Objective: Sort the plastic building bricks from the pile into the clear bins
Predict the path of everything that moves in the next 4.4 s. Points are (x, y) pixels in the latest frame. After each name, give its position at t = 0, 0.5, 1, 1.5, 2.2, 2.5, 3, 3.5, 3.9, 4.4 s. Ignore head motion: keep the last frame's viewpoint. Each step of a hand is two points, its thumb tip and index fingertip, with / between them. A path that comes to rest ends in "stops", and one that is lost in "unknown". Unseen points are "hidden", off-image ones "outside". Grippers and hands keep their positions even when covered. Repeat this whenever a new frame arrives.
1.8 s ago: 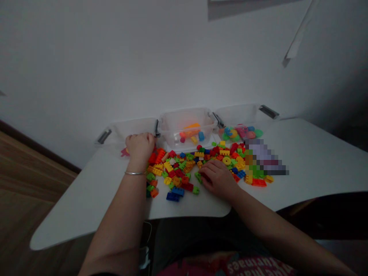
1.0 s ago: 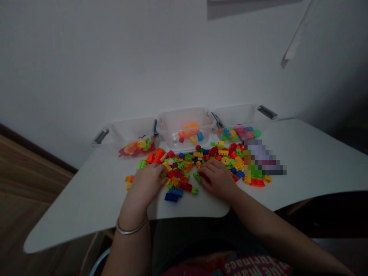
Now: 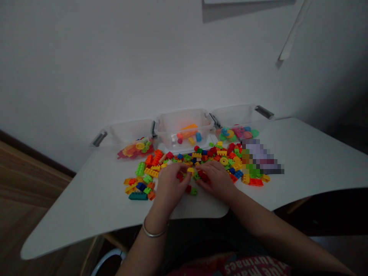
small yellow brick: (191, 170) (200, 170) (214, 151) (235, 122) (232, 130) stops
yellow ring-shaped piece: (224, 161) (224, 161) (224, 161) (224, 161) (224, 161) (224, 161) (221, 160) (205, 170) (205, 174) (136, 134)
left hand: (188, 173)/(188, 170) (187, 171)/(187, 164) (183, 168)/(184, 162) (182, 170)/(185, 164) (182, 170)/(184, 164) (182, 170)/(184, 164) (182, 170)/(184, 164) (189, 170)/(195, 164) (202, 174)/(206, 170) (136, 136)/(133, 129)
right hand: (197, 179)/(195, 169) (202, 174)/(199, 169) (215, 154)/(213, 149) (237, 123)/(236, 120) (236, 123)/(233, 121) (223, 157)/(221, 152) (221, 163)/(220, 155) (207, 174)/(207, 170) (208, 175)/(206, 173) (216, 169)/(212, 166)

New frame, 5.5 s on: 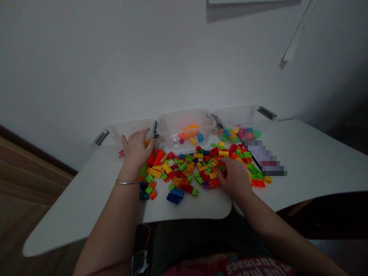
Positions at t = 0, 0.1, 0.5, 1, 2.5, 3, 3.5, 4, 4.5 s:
small light green piece: hidden hidden hidden hidden hidden (203, 170) (137, 134) hidden hidden
left hand: (153, 139)/(149, 130) (152, 139)/(149, 129) (191, 179)/(193, 167) (198, 182)/(199, 171) (199, 181)/(201, 170) (204, 174)/(205, 173) (139, 134)/(139, 130) (146, 137)/(146, 141) (147, 137)/(147, 141)
right hand: (220, 169)/(218, 161) (219, 169)/(218, 162) (220, 168)/(219, 166) (221, 164)/(219, 162) (210, 176)/(210, 176) (212, 175)/(211, 172) (219, 170)/(216, 169) (219, 171)/(216, 168) (230, 165)/(227, 163)

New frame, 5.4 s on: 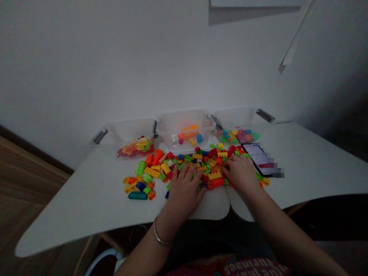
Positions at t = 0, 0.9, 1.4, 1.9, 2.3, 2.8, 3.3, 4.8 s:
round yellow piece: hidden (207, 175) (195, 169) (130, 129) (131, 135) (132, 142) (132, 148) (132, 148)
round red piece: (197, 150) (197, 150) (197, 150) (197, 150) (197, 150) (197, 150) (197, 150) (151, 135)
left hand: (204, 187)/(203, 172) (206, 180)/(206, 171) (194, 174)/(192, 170) (132, 133)/(127, 133) (148, 135)/(148, 134) (148, 135)/(147, 134) (191, 151)/(195, 142) (156, 134)/(156, 132)
right hand: (223, 167)/(225, 166) (214, 171)/(213, 174) (209, 177)/(206, 174) (211, 178)/(207, 176) stops

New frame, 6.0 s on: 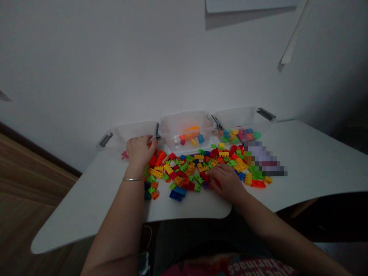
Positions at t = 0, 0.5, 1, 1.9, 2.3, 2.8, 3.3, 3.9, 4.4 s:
small red brick: hidden hidden hidden hidden (194, 159) (210, 120) (200, 139) (200, 143) (200, 143)
left hand: (155, 140)/(151, 138) (165, 147)/(163, 138) (174, 157)/(173, 151) (188, 162)/(190, 161) (191, 165)/(193, 164) (181, 159)/(183, 157) (184, 161)/(187, 161) stops
right hand: (212, 177)/(207, 177) (213, 177)/(206, 177) (212, 178)/(207, 177) (208, 171)/(203, 166) (192, 162)/(189, 158) (208, 122)/(205, 120) (193, 128)/(197, 132) (205, 131)/(200, 130) (203, 155)/(200, 149)

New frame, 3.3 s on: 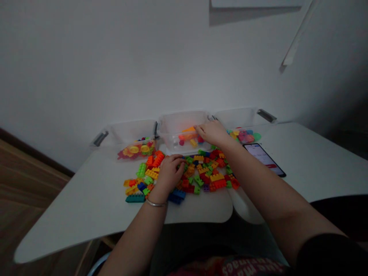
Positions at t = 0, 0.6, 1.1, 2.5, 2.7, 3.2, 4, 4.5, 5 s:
small green brick: hidden hidden (202, 153) hidden hidden (195, 144) stops
yellow studded brick: hidden hidden hidden hidden hidden hidden (195, 159) (197, 157) (202, 143)
right hand: (194, 128)/(197, 133) (207, 132)/(201, 130) (203, 157)/(200, 150) (190, 129)/(194, 134) (189, 130)/(196, 134) (194, 130)/(195, 131) (200, 161)/(195, 157) (200, 159)/(197, 155) (202, 147)/(206, 143)

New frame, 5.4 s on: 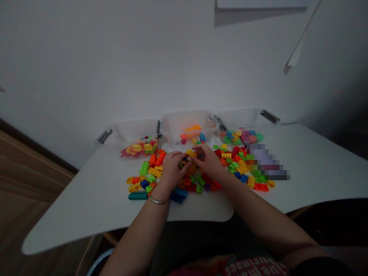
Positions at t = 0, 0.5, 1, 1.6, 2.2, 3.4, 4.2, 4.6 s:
yellow studded brick: (191, 153) (201, 140) (203, 130) (203, 136) (203, 143) (203, 143) hidden hidden
tiny white piece: (189, 159) (187, 159) (186, 159) (187, 158) (191, 160) (208, 122) hidden hidden
right hand: (191, 158)/(192, 151) (202, 145)/(204, 141) (204, 127)/(202, 131) (204, 127)/(199, 126) (190, 161)/(190, 157) (210, 123)/(205, 122) (202, 128)/(199, 127) (193, 155)/(191, 152)

